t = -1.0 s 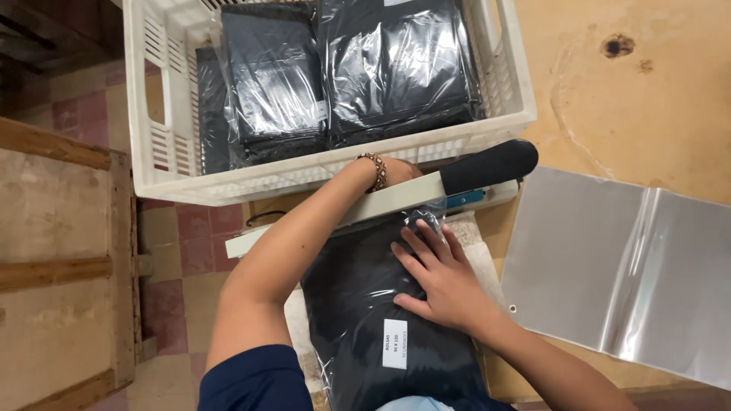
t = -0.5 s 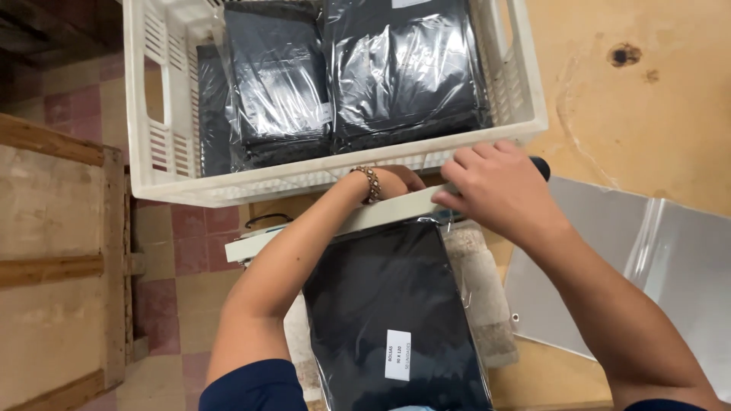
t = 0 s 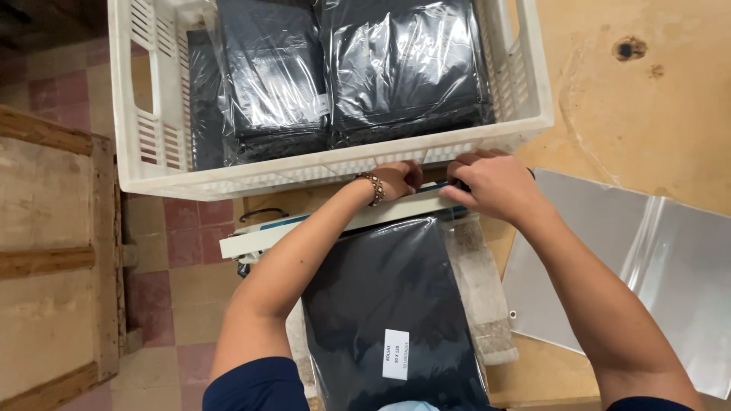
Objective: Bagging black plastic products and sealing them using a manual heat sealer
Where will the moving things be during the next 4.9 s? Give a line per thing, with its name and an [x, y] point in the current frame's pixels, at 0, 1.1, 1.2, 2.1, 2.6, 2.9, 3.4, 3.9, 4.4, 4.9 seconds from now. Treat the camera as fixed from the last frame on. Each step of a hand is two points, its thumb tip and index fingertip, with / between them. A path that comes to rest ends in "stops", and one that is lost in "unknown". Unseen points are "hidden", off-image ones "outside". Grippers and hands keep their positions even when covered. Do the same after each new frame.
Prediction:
black product in clear bag with white label: [389, 315] [390, 312] [388, 310] [394, 306] [394, 314] [391, 314] [390, 319] [395, 334] [395, 335] [420, 332]
left hand: [416, 194]/[421, 181] [411, 186]/[417, 185] [411, 186]/[415, 184] [405, 184]/[406, 182] [408, 185]/[407, 183] [406, 184]/[405, 182] [411, 183]/[409, 182] [411, 247]/[391, 234] [362, 337]/[334, 320] [377, 328]/[363, 309]
right hand: [444, 189]/[454, 178] [438, 190]/[452, 178] [437, 187]/[446, 179] [429, 194]/[439, 184] [430, 191]/[443, 183] stops

